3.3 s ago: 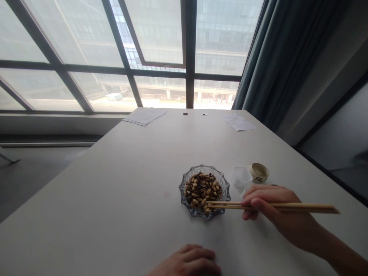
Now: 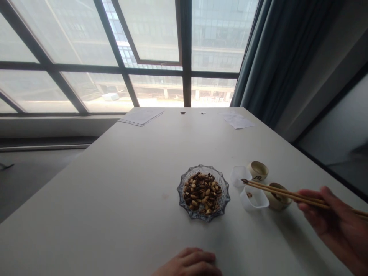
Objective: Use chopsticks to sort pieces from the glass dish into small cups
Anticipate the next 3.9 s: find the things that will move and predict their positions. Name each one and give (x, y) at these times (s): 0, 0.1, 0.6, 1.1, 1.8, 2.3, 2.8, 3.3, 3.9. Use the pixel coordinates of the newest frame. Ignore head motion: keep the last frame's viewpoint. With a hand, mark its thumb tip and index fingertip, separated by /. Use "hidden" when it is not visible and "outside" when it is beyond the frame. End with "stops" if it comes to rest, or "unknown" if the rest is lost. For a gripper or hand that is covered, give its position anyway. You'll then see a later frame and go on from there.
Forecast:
pair of wooden chopsticks: hidden hidden (354, 230) (330, 219) (232, 183) (231, 189) (226, 191) (252, 181) (301, 166)

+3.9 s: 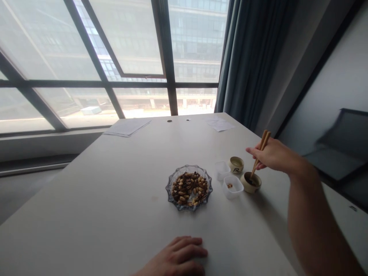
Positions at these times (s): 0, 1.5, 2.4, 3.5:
pair of wooden chopsticks: (260, 154) (210, 173) (210, 170) (272, 150)
right hand: (242, 151)/(252, 158) (197, 173)/(204, 183) (193, 167)/(200, 178) (250, 145)/(256, 153)

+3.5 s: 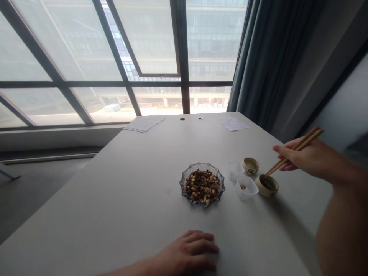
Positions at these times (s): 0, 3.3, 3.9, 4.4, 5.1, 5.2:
pair of wooden chopsticks: (294, 153) (275, 156) (224, 173) (220, 174) (259, 160) (287, 156)
small dark seed: hidden hidden hidden hidden (220, 170) (242, 170)
right hand: (268, 146)/(275, 155) (255, 152)/(264, 158) (209, 177)/(215, 184) (206, 178)/(213, 185) (237, 163)/(242, 173) (257, 158)/(261, 167)

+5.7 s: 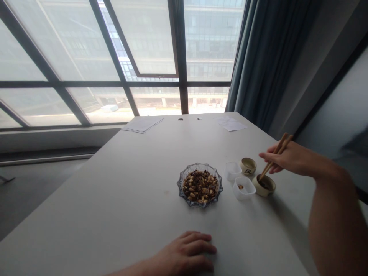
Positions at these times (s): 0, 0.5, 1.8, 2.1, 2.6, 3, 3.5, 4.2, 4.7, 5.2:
pair of wooden chopsticks: (274, 158) (254, 153) (217, 173) (217, 173) (219, 170) (283, 154) (271, 155) (226, 165) (215, 169) (219, 168)
right hand: (256, 157)/(260, 162) (233, 150)/(236, 160) (203, 175)/(208, 181) (203, 174)/(211, 182) (205, 171)/(213, 180) (258, 152)/(261, 160) (252, 153)/(262, 158) (212, 160)/(216, 170) (204, 163)/(208, 171) (206, 160)/(211, 170)

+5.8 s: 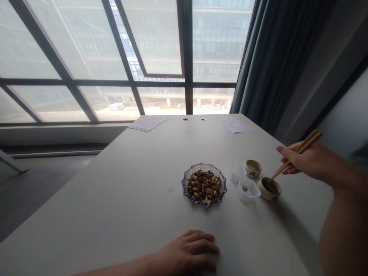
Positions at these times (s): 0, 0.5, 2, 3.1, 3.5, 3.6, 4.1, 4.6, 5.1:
pair of wooden chopsticks: (295, 156) (282, 157) (227, 167) (244, 161) (310, 159) (300, 161) (284, 155) (222, 169) (218, 170)
small dark seed: hidden hidden hidden (207, 164) (268, 178) (274, 181) hidden hidden hidden
right hand: (274, 148)/(278, 157) (260, 155)/(266, 157) (215, 167)/(217, 173) (226, 157)/(229, 167) (282, 153)/(287, 162) (275, 155)/(281, 163) (262, 150)/(267, 158) (208, 165)/(210, 174) (207, 164)/(210, 176)

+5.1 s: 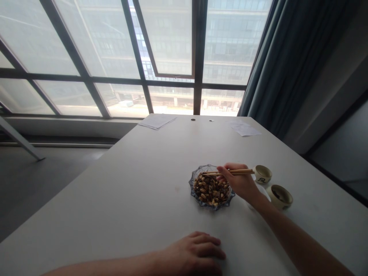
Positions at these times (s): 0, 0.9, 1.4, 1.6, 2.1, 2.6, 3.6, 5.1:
pair of wooden chopsticks: (228, 172) (324, 160) (292, 167) (296, 165) (264, 162) (229, 171) (279, 160) (296, 166)
right hand: (217, 166)/(219, 178) (293, 154)/(299, 163) (269, 162)/(279, 166) (274, 160)/(281, 165) (245, 154)/(243, 164) (218, 167)/(220, 176) (253, 152)/(255, 163) (275, 157)/(283, 166)

